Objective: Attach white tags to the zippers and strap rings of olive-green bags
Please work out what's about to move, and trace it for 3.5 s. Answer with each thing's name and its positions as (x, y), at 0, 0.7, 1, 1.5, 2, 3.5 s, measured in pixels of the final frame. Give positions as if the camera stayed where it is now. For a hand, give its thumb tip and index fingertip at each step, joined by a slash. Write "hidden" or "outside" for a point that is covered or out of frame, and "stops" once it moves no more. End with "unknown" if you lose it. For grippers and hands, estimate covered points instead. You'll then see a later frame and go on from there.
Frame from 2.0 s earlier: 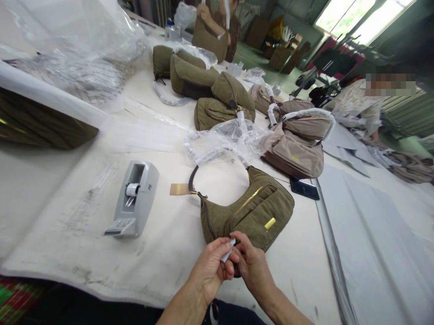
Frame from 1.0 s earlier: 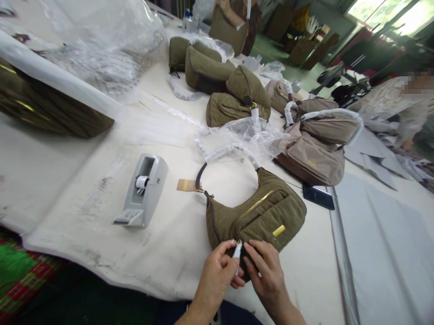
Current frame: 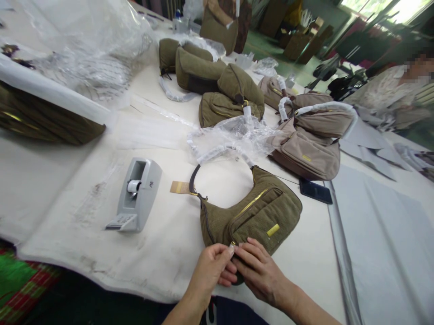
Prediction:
olive-green shoulder bag: (252, 215) (247, 238) (245, 233) (249, 227) (220, 234) (203, 229)
white zipper tag: (231, 250) (210, 246) (204, 250) stops
left hand: (232, 245)/(233, 256) (216, 246)/(212, 248) (197, 225)/(197, 221) (209, 192)/(214, 201) (220, 220)/(216, 218) (219, 211)/(226, 218)
right hand: (245, 278)/(232, 265) (254, 193)/(251, 187) (211, 195)/(207, 195) (217, 207)/(209, 200) (218, 207)/(215, 205) (216, 178)/(223, 189)

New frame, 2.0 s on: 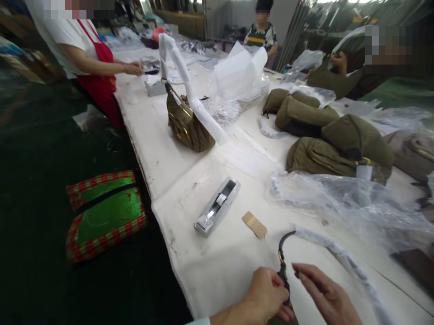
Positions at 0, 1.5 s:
olive-green shoulder bag: (288, 311) (287, 296)
left hand: (291, 292)/(285, 283) (320, 293)/(327, 310)
right hand: (297, 274)/(290, 267) (324, 246)/(323, 262)

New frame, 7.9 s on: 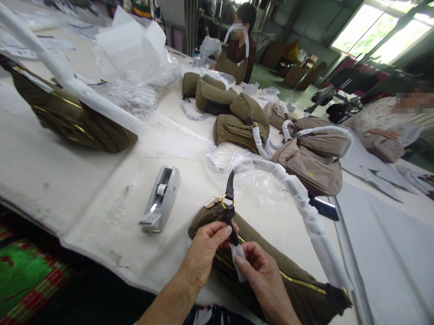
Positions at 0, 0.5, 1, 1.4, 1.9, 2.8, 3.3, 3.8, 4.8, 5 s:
olive-green shoulder bag: (266, 269) (267, 268) (267, 265) (261, 267) (254, 270) (264, 268) (267, 269) (264, 271) (259, 267) (261, 268)
white zipper tag: (239, 261) (237, 251) (224, 240) (231, 237) (231, 251) (214, 254) (223, 252) (219, 247) (218, 255) (217, 255)
left hand: (232, 227)/(236, 225) (232, 227)/(237, 226) (227, 236)/(227, 232) (228, 232)/(230, 244) (227, 243)/(227, 241) (214, 236)/(207, 224) (216, 231)/(213, 231) (220, 246)/(217, 249) (214, 242)/(210, 249) (214, 239)/(211, 246)
right hand: (236, 254)/(238, 258) (237, 244)/(235, 245) (230, 227)/(228, 232) (224, 212)/(226, 220) (213, 221)/(217, 228) (220, 236)/(221, 245) (222, 232)/(218, 237) (219, 235)/(218, 243) (216, 242)/(216, 244) (217, 242)/(215, 245)

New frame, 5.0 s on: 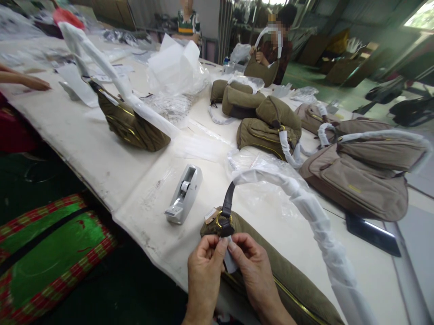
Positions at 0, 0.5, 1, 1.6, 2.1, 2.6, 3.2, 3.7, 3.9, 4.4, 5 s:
olive-green shoulder bag: (275, 282) (278, 285) (283, 287) (280, 286) (278, 290) (278, 287) (266, 284) (263, 282) (258, 284) (258, 284) (259, 279)
white zipper tag: (229, 256) (234, 254) (230, 245) (229, 244) (228, 264) (230, 261) (222, 267) (213, 270) (208, 260) (202, 264) (203, 265)
left hand: (227, 239)/(224, 246) (226, 240)/(221, 250) (228, 235)/(223, 249) (226, 242)/(227, 241) (227, 242)/(228, 247) (228, 252)/(227, 247) (222, 251)/(227, 251) (212, 254)/(219, 253) (211, 254)/(215, 248) (209, 255)/(210, 255) (209, 253)/(214, 261)
right hand: (229, 243)/(228, 246) (232, 257)/(228, 250) (228, 254)/(227, 247) (235, 251)/(227, 250) (227, 253)/(229, 263) (231, 254)/(229, 256) (231, 255)/(217, 246) unknown

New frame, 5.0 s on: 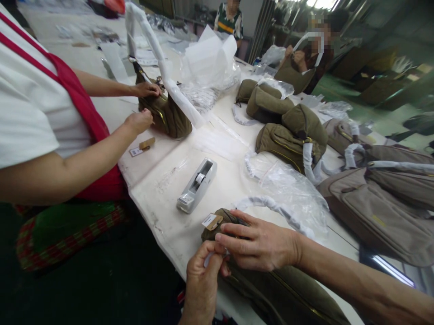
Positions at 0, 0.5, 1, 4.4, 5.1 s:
olive-green shoulder bag: (271, 287) (269, 280) (267, 279) (248, 234) hidden
white zipper tag: (214, 258) (215, 252) (214, 248) (251, 232) hidden
left hand: (220, 249)/(224, 257) (224, 249)/(221, 239) (225, 244)/(224, 242) (255, 233)/(254, 239) unknown
right hand: (237, 263)/(232, 258) (229, 247)/(227, 245) (226, 241)/(225, 242) (180, 205)/(182, 208) (221, 254)/(225, 263)

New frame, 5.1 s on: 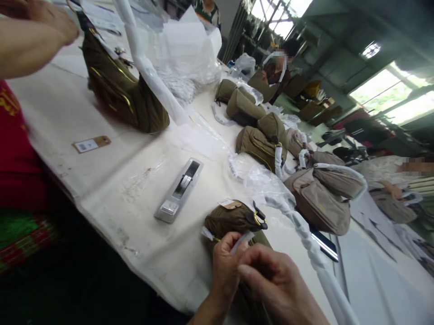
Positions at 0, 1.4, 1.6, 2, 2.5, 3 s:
olive-green shoulder bag: hidden (272, 270) (274, 275) (278, 270) (281, 267) (290, 272)
white zipper tag: hidden (246, 243) (243, 252) (241, 262) (242, 253) (249, 248)
right hand: (236, 271)/(240, 279) (249, 245)/(256, 250) unknown

